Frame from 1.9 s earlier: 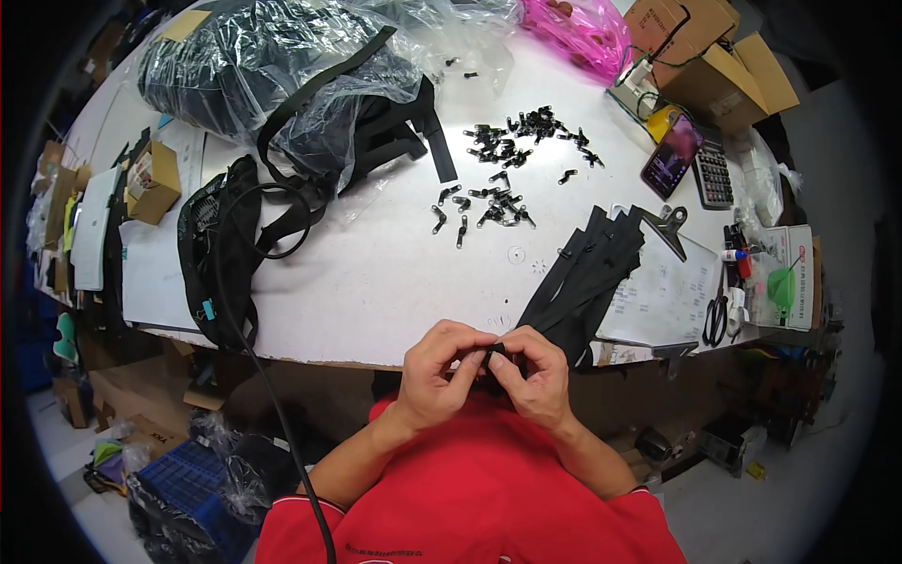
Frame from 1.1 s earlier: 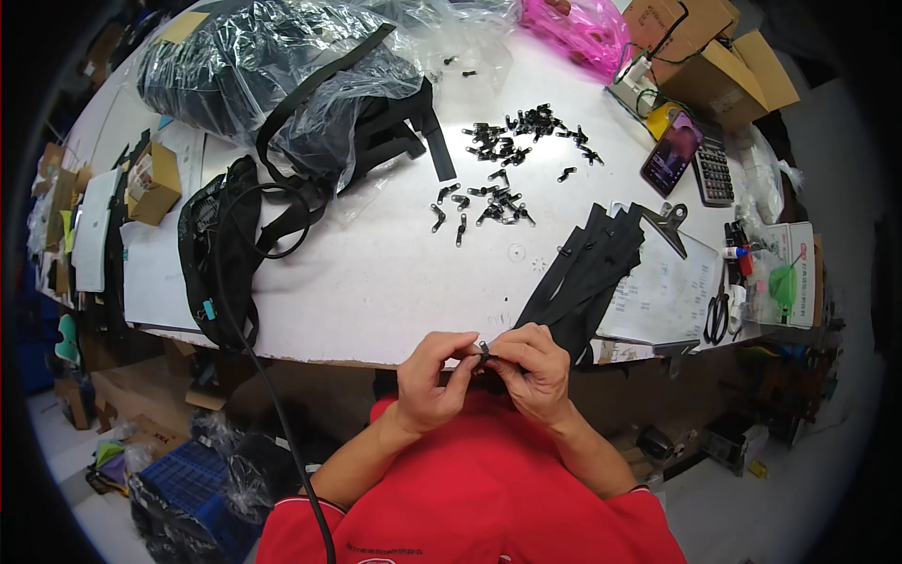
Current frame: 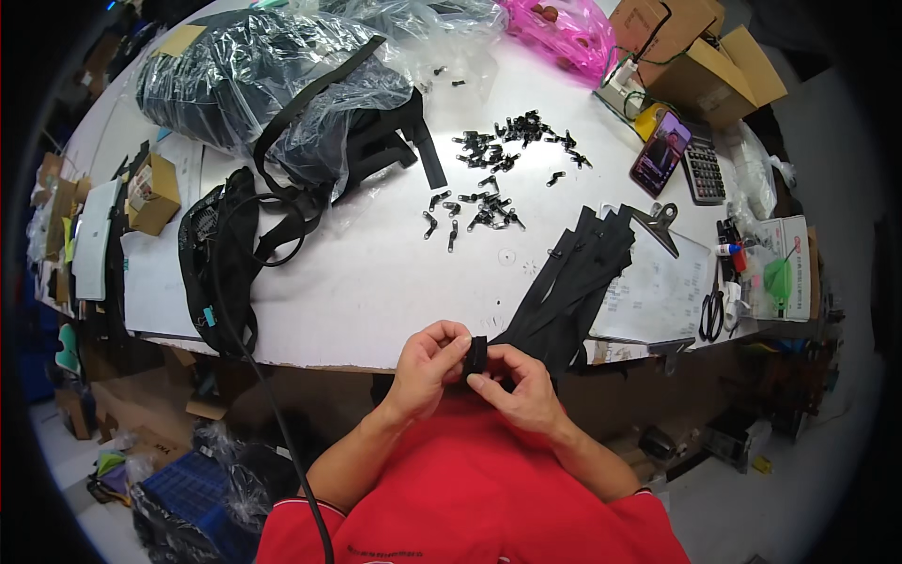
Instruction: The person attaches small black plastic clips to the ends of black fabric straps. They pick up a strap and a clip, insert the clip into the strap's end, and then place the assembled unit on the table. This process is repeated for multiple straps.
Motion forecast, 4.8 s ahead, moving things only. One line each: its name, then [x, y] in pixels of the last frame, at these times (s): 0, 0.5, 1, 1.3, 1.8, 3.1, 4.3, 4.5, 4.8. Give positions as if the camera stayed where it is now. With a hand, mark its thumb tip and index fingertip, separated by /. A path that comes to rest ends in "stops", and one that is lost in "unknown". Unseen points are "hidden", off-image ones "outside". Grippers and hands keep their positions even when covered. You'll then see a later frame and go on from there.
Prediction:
stack of black zipper straps with sliders: [571, 285] [571, 285] [571, 285] [571, 285] [571, 285] [571, 285] [571, 285] [590, 289] [582, 303]
left hand: [465, 337]/[471, 340] [465, 351]/[462, 332] [475, 352]/[474, 340] [463, 351]/[458, 327] [465, 351]/[475, 340] [468, 353]/[475, 340] [521, 346]/[514, 316] [567, 379]/[567, 348] [517, 328]/[513, 320]
right hand: [472, 380]/[476, 364] [468, 380]/[473, 358] [473, 361]/[475, 351] [479, 362]/[479, 351] [480, 359]/[481, 350] [481, 358]/[490, 360] [598, 286]/[641, 271] [557, 277]/[619, 259] [570, 286]/[602, 258]

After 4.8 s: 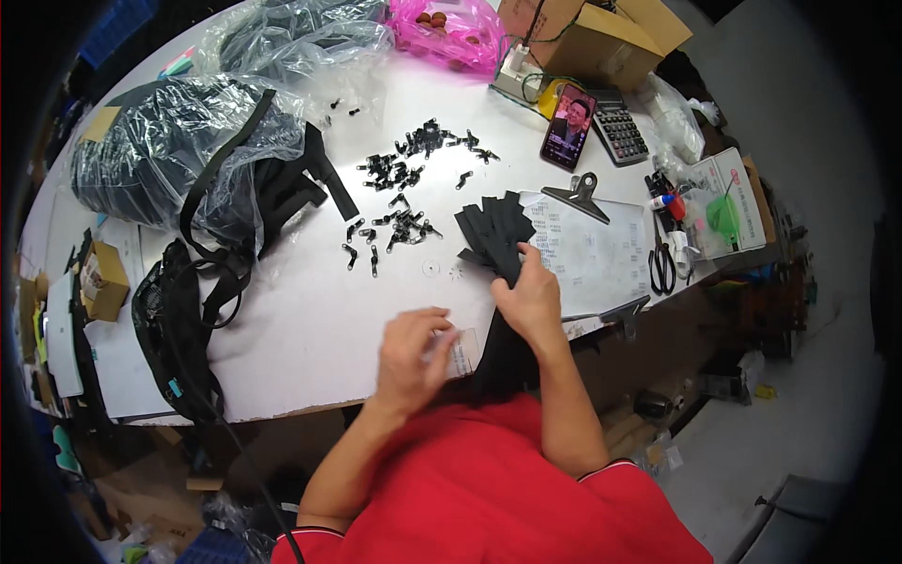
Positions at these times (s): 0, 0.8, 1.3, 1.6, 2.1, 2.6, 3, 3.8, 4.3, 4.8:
stack of black zipper straps with sliders: [512, 293] [604, 368] hidden hidden hidden hidden hidden hidden hidden hidden
bundle of plain black zipper straps: hidden hidden hidden hidden hidden [379, 311] [382, 337] [327, 395] [325, 372] [390, 328]
left hand: [455, 334]/[448, 328] [425, 326]/[422, 326] [422, 328]/[421, 325] [399, 314]/[396, 312] [397, 309]/[397, 307] [348, 280]/[368, 262] [384, 350]/[393, 326] [331, 377]/[353, 358] [326, 355]/[353, 345] [346, 309]/[373, 303]
right hand: [502, 279]/[528, 244] [611, 354]/[621, 349] [566, 384]/[566, 380] [431, 314]/[430, 304] [279, 218]/[280, 214] [452, 394]/[463, 383] [378, 311]/[375, 307] [335, 246]/[378, 205] [330, 207]/[339, 188] [442, 366]/[432, 363]

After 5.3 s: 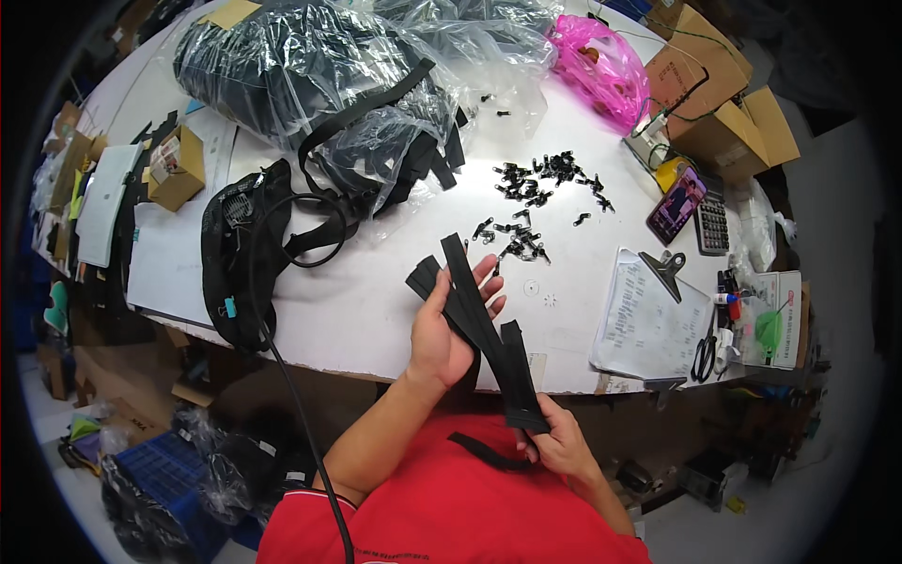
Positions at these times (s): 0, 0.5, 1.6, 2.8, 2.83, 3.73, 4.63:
bundle of plain black zipper straps: [468, 317] [406, 354] [458, 346] [404, 321] [403, 318] [387, 333] [448, 322]
left hand: [442, 270]/[465, 248] [429, 356]/[447, 375] [479, 336]/[491, 331] [407, 301]/[447, 291] [407, 297]/[443, 285] [390, 308]/[415, 301] [452, 296]/[478, 292]
right hand: [529, 425]/[515, 414] [546, 396]/[529, 389] [466, 366]/[490, 352] [474, 376]/[478, 380] [478, 386]/[482, 390] [434, 280]/[439, 271] [498, 395]/[489, 399]

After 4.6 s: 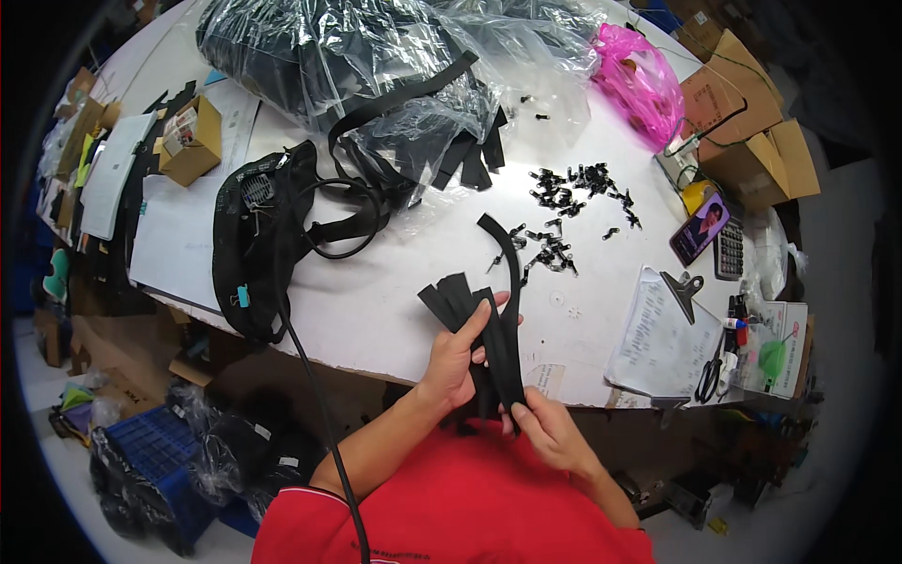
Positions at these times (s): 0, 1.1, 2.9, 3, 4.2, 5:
bundle of plain black zipper straps: [472, 327] [469, 339] [495, 331] [491, 334] [490, 366] [481, 364]
black zipper strap: hidden hidden hidden hidden [553, 348] [535, 415]
left hand: [479, 301]/[503, 298] [496, 332]/[510, 298] [514, 312]/[523, 306] [512, 318]/[523, 314] [516, 391]/[532, 391] [532, 392]/[527, 371]
right hand: [516, 405]/[505, 408] [508, 346]/[505, 340] [536, 449]/[545, 425] [539, 447]/[545, 421] [535, 345]/[529, 335] [531, 412]/[516, 422]

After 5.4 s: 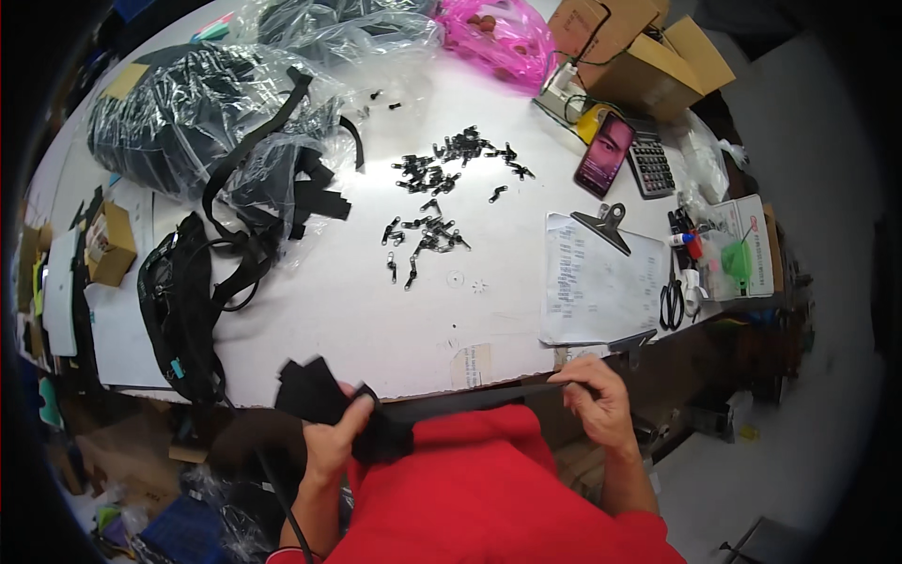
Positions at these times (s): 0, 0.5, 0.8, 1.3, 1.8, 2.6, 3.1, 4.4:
bundle of plain black zipper straps: [321, 398] [395, 434] [394, 419] [417, 413] [365, 388] [406, 379] [394, 382] [390, 374]
black zipper strap: [479, 399] [450, 424] [449, 406] [447, 396] [412, 399] [452, 391] [442, 389] [443, 388]
small black zipper slider: [411, 274] [411, 274] [411, 274] [411, 274] [423, 267] [456, 374] [465, 372] [440, 368]
left hand: [363, 401]/[350, 387] [440, 436]/[439, 421] [439, 419]/[432, 396] [423, 389]/[420, 379] [405, 381]/[404, 374] [445, 381]/[446, 368] [434, 377]/[440, 363] [430, 376]/[436, 360]
right hand: [563, 388]/[560, 381] [465, 418]/[454, 410] [453, 404]/[446, 396] [435, 383]/[431, 373] [423, 273]/[431, 272] [458, 379]/[474, 350] [456, 382]/[466, 366] [447, 382]/[448, 376]

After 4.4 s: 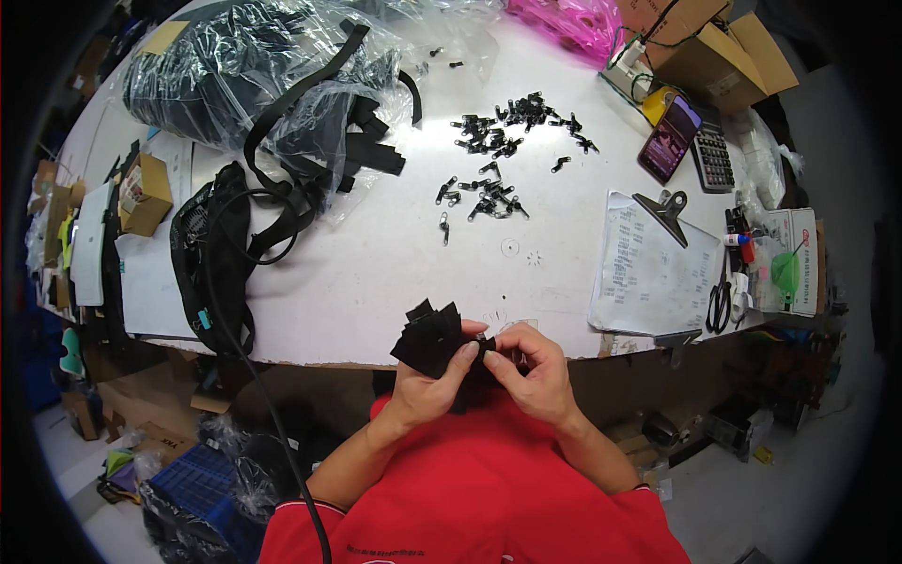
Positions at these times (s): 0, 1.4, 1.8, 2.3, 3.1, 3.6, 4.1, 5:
bundle of plain black zipper straps: [430, 343] [437, 330] [462, 329] [419, 327] [450, 380] [398, 362] [416, 338] [445, 355]
black zipper strap: [483, 362] [478, 370] [561, 314] [582, 292] stops
black zipper strap: hidden hidden hidden [496, 336] [485, 377] [451, 369] [466, 375] [492, 375]
small black zipper slider: [444, 227] [444, 227] [444, 227] [444, 227] [444, 227] [448, 232] [528, 300] [504, 350]
left hand: [472, 349]/[480, 332] [474, 344]/[476, 340] [488, 350]/[504, 343] [462, 340]/[465, 333] [462, 356]/[463, 345] [442, 350]/[440, 342] [464, 354]/[462, 341] [485, 365]/[485, 348]
right hand: [489, 357]/[491, 350] [478, 387]/[484, 379] [591, 282]/[605, 258] [515, 327]/[513, 298] [481, 341]/[474, 333] [455, 229]/[465, 241] [526, 307]/[525, 290] [515, 356]/[517, 340]

